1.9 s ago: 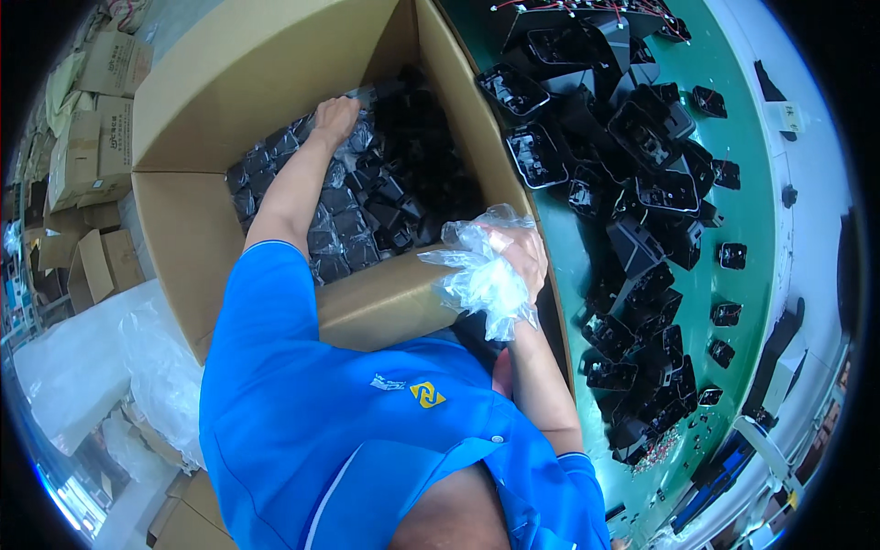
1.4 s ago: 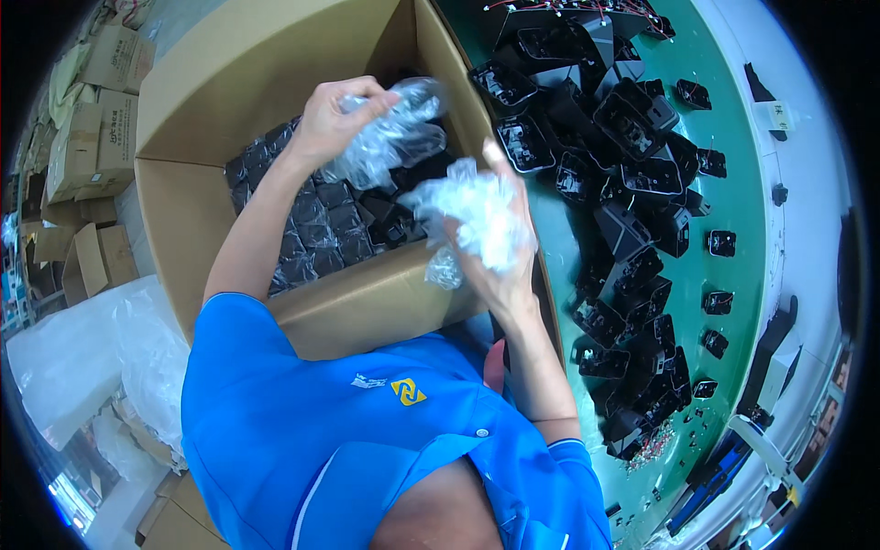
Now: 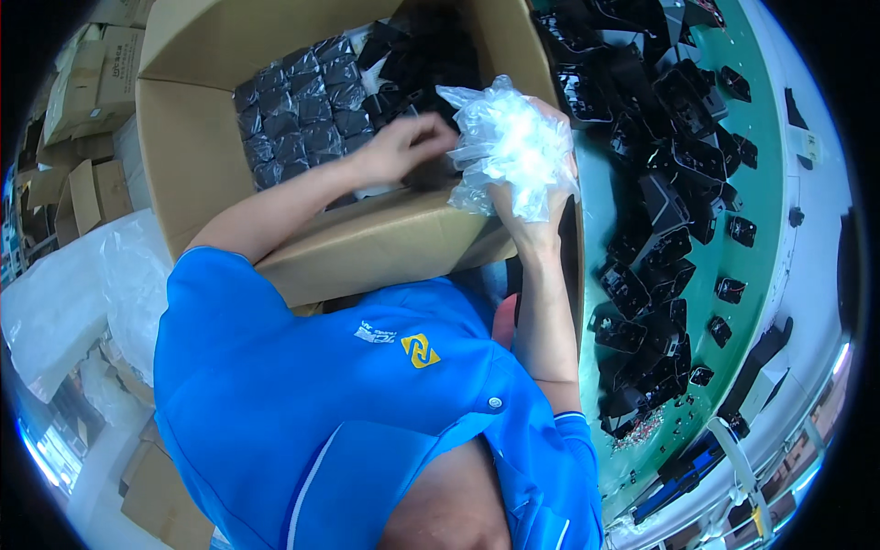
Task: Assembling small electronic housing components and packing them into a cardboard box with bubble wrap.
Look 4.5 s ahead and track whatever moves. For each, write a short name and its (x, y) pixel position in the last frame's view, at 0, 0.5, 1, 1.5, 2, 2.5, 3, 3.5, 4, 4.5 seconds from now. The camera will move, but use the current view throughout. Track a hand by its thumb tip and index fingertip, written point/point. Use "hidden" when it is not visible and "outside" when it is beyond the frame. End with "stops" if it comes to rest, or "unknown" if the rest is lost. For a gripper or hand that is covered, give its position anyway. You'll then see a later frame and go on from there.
bundle of clear plastic bags: (512, 148) (504, 148) (501, 146) (498, 146) (494, 148) (495, 148) (490, 148) stops
left hand: (440, 146)/(441, 150) (365, 166)/(365, 162) (447, 118)/(448, 127) (356, 125)/(356, 124) (384, 114)/(390, 113) (352, 100)/(352, 99) (373, 99)/(372, 95) (354, 94)/(356, 83) (352, 85)/(351, 78) (356, 67)/(354, 70)
right hand: (477, 161)/(512, 114) (474, 162)/(504, 121) (465, 155)/(504, 107) (467, 146)/(501, 104) stops

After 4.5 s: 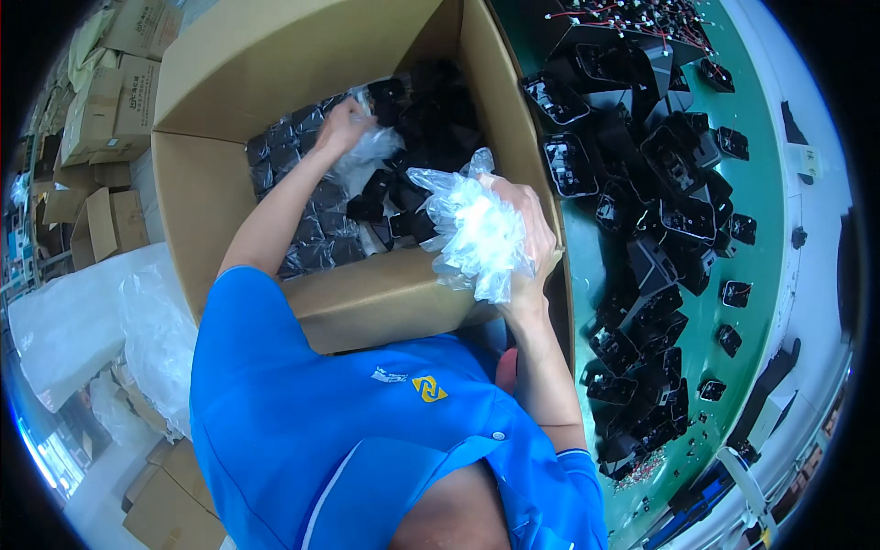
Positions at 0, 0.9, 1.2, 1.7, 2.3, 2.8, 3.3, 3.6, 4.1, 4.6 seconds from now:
bundle of clear plastic bags: (476, 230) (476, 213) (478, 232) (476, 201) (453, 200) (477, 195) stops
small bunch of clear plastic bags: hidden hidden hidden hidden hidden hidden (390, 198) (340, 203) (395, 215) (349, 183)
left hand: (360, 119)/(358, 121) (458, 140)/(447, 155) (467, 173)/(494, 195) (365, 216)/(364, 215) (380, 240)/(379, 240) (355, 201)/(357, 192) (394, 162)/(392, 167) (344, 186)/(341, 184) (416, 177)/(407, 182) (340, 168)/(336, 165)
right hand: (464, 218)/(483, 187) (454, 219)/(486, 160) (446, 249)/(463, 190) (464, 213)/(475, 186) (454, 218)/(479, 172) (466, 225)/(494, 174) stops

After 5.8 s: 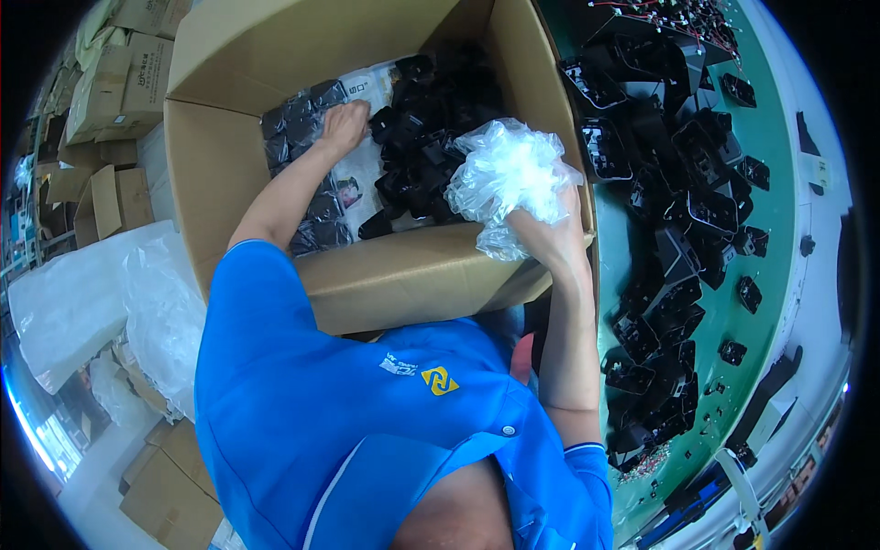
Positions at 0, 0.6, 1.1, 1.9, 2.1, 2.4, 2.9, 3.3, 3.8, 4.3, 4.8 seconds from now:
bundle of clear plastic bags: (510, 179) (515, 181) (513, 185) (518, 175) stops
small bunch of clear plastic bags: (352, 143) (338, 131) (447, 124) hidden hidden hidden hidden hidden hidden hidden hidden
small bunch of clear plastic bags: hidden hidden hidden hidden hidden hidden hidden hidden (325, 202) (374, 143) (315, 179)
left hand: (368, 118)/(364, 117) (343, 101)/(339, 105) (444, 94)/(435, 100) (419, 131)/(426, 108) (345, 225)/(352, 214) (355, 230)/(358, 224) (349, 184)/(354, 174) (372, 174)/(372, 172) (326, 183)/(330, 177) (373, 111)/(367, 115) (327, 150)/(328, 143)
right hand: (503, 197)/(512, 171) (506, 196)/(514, 170) (494, 194)/(513, 136) (486, 200)/(529, 166) (489, 196)/(530, 165) (491, 190)/(528, 166) (495, 188)/(528, 163) (492, 189)/(521, 165) (495, 193)/(527, 175) (495, 194)/(530, 171) (490, 194)/(531, 168)

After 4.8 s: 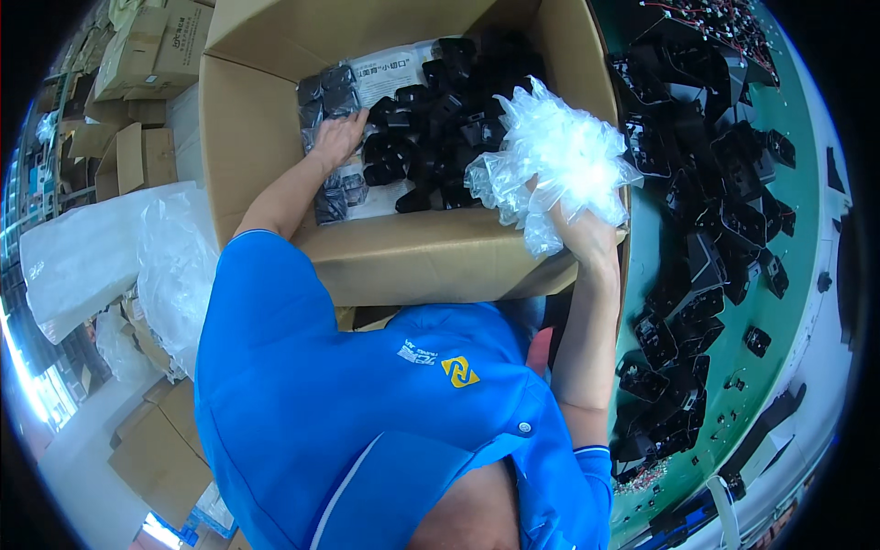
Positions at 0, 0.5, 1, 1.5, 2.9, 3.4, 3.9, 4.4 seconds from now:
bundle of clear plastic bags: (554, 162) (552, 161) (553, 162) (549, 166) (548, 168) (544, 178) (571, 202) (554, 153)
small bunch of clear plastic bags: (344, 158) (346, 153) (377, 79) (362, 124) (412, 79) (460, 64) hidden hidden
left hand: (356, 130)/(358, 122) (359, 131)/(358, 129) (372, 59)/(373, 47) (377, 100)/(379, 93) (426, 46)/(423, 45) (473, 50)/(462, 54) (558, 99)/(570, 116) (338, 165)/(330, 163)
right hand: (518, 184)/(562, 159) (515, 187)/(563, 162) (515, 190)/(563, 164) (520, 192)/(545, 166) (518, 191)/(544, 172) (520, 194)/(542, 162) (548, 197)/(576, 140) (524, 174)/(562, 139)

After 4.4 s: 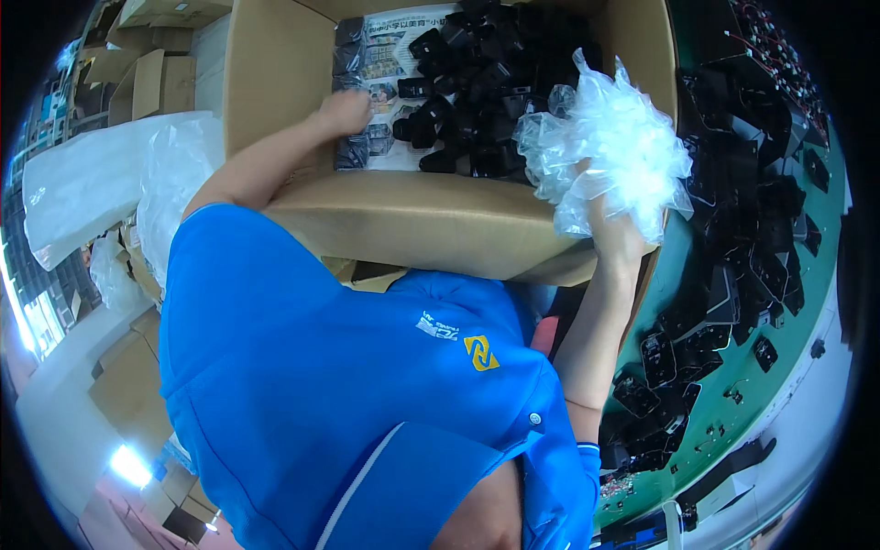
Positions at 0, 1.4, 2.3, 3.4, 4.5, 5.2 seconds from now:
small bunch of clear plastic bags: hidden (388, 123) (428, 38) (427, 22) (438, 48) (352, 83)
left hand: (367, 112)/(359, 108) (409, 116)/(403, 106) outside outside (432, 15)/(428, 25) (358, 57)/(348, 55)
right hand: (574, 164)/(617, 140) (575, 163)/(614, 150) (572, 166)/(604, 144) (573, 167)/(595, 152) stops

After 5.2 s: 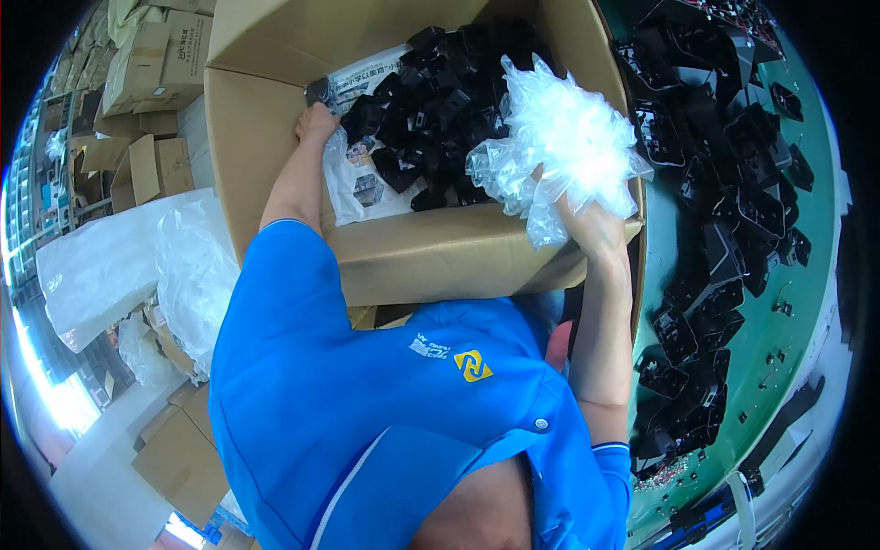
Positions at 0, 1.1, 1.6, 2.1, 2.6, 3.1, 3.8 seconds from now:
bundle of clear plastic bags: (561, 148) (554, 161) (539, 138) (503, 102) (585, 257) (670, 301) (620, 269)
small bunch of clear plastic bags: (334, 144) hidden (395, 65) hidden hidden hidden hidden
left hand: (333, 118)/(324, 118) (337, 85)/(328, 86) (401, 37)/(396, 37) outside/(486, 1) (670, 218)/(631, 235) (677, 347)/(706, 285) (594, 313)/(622, 260)
right hand: (534, 175)/(556, 152) (535, 187)/(559, 148) (536, 169)/(548, 120) (515, 155)/(532, 110) (540, 265)/(552, 190) (637, 303)/(664, 224) (583, 288)/(617, 216)

